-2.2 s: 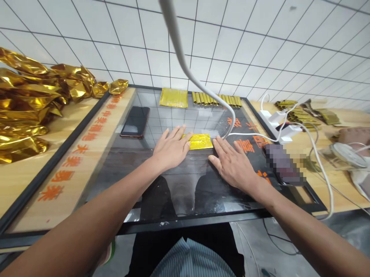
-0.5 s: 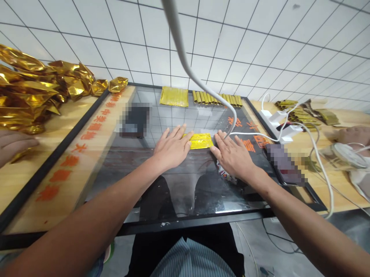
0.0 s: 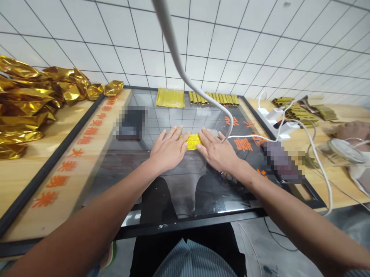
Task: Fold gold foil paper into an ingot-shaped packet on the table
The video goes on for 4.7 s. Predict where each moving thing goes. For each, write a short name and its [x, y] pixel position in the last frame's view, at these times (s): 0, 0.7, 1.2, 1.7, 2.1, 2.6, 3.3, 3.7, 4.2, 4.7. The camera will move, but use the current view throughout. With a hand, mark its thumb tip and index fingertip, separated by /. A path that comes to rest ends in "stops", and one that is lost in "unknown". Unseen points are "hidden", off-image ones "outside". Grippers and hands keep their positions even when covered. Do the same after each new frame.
folded gold foil sheet: [193, 142] [186, 143] [180, 144] [183, 143] [183, 144] [182, 144] [183, 144] [186, 143] [183, 149] [189, 150]
left hand: [186, 143]/[188, 133] [181, 144]/[182, 134] [167, 147]/[168, 136] [193, 163]/[189, 142] [180, 164]/[178, 145] [177, 165]/[176, 144] [178, 167]/[179, 150] [183, 136]/[182, 132] [176, 144]/[169, 150] [187, 156]/[195, 149]
right hand: [198, 146]/[198, 134] [189, 152]/[190, 136] [188, 151]/[189, 136] [187, 153]/[188, 136] [186, 153]/[189, 136] [186, 153]/[188, 136] [186, 153]/[187, 136] [194, 144]/[195, 127] [204, 136]/[205, 120] [204, 137]/[201, 125]

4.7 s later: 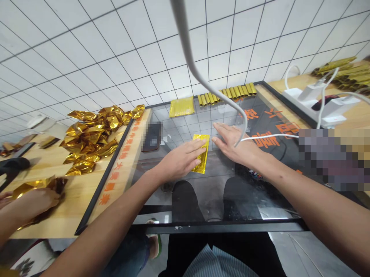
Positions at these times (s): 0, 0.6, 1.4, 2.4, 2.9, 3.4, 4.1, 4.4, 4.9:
left hand: [198, 159]/[208, 152] [206, 161]/[208, 151] [210, 168]/[208, 158] [213, 170]/[209, 157] [213, 170]/[209, 158] [214, 171]/[209, 159] [198, 159]/[209, 157] [196, 159]/[208, 155] [194, 159]/[205, 158]
right hand: [214, 138]/[211, 125] [212, 141]/[210, 126] [208, 145]/[209, 127] [199, 139]/[202, 120] [195, 134]/[198, 118] [190, 136]/[194, 118] [215, 145]/[205, 137] [223, 155]/[209, 155] [229, 165]/[211, 167]

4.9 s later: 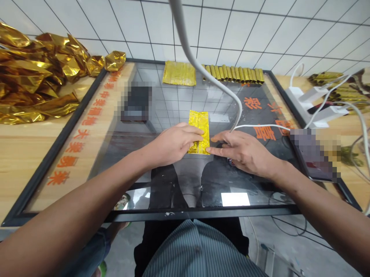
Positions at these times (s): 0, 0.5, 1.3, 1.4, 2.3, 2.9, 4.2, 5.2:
right hand: [226, 153]/[207, 153] [223, 152]/[201, 152] [213, 148]/[193, 147] [213, 148]/[193, 146] [210, 150]/[192, 150] [208, 155]/[191, 154] [208, 157]/[191, 158] [214, 152]/[197, 152]

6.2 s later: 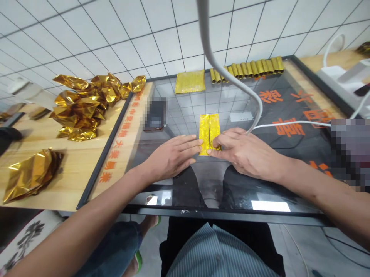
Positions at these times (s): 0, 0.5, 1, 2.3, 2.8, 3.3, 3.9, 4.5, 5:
left hand: [195, 161]/[204, 151] [199, 141]/[203, 132] [202, 132]/[203, 123] [209, 139]/[215, 132] [211, 141]/[214, 131] [211, 140]/[215, 130] [211, 141]/[215, 131] stops
right hand: [217, 154]/[212, 155] [218, 154]/[210, 155] [219, 154]/[211, 156] [223, 156]/[208, 154] [233, 144]/[217, 144] [233, 133]/[213, 127] [224, 120]/[208, 118] [217, 122]/[200, 118] [219, 121]/[201, 116]

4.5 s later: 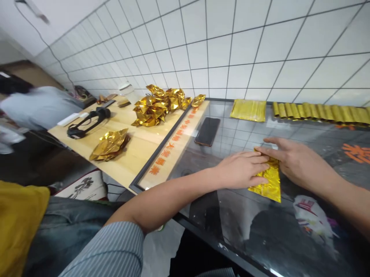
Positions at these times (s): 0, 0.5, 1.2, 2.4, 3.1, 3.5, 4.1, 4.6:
folded gold foil sheet: [267, 174] [264, 171] [263, 169] [262, 167] [258, 161] stops
left hand: [266, 180]/[268, 166] [265, 179]/[269, 167] [263, 177]/[268, 164] [263, 174]/[266, 165] [261, 166]/[260, 156] [261, 166]/[262, 156] [258, 163]/[260, 161] [245, 166]/[256, 168]
right hand: [273, 158]/[255, 148] [277, 158]/[256, 146] [273, 153]/[255, 145] [301, 170]/[277, 158] [281, 188]/[269, 183] [280, 184]/[268, 178] [281, 184]/[261, 174] [276, 182]/[260, 173]

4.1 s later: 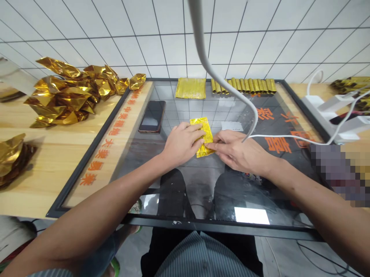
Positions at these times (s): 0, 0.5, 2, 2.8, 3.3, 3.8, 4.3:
left hand: [202, 139]/[205, 137] [191, 145]/[201, 144] [198, 148]/[197, 151] [197, 145]/[192, 152] stops
right hand: [220, 152]/[205, 148] [216, 151]/[205, 148] [211, 145]/[210, 147] [210, 141]/[214, 147] stops

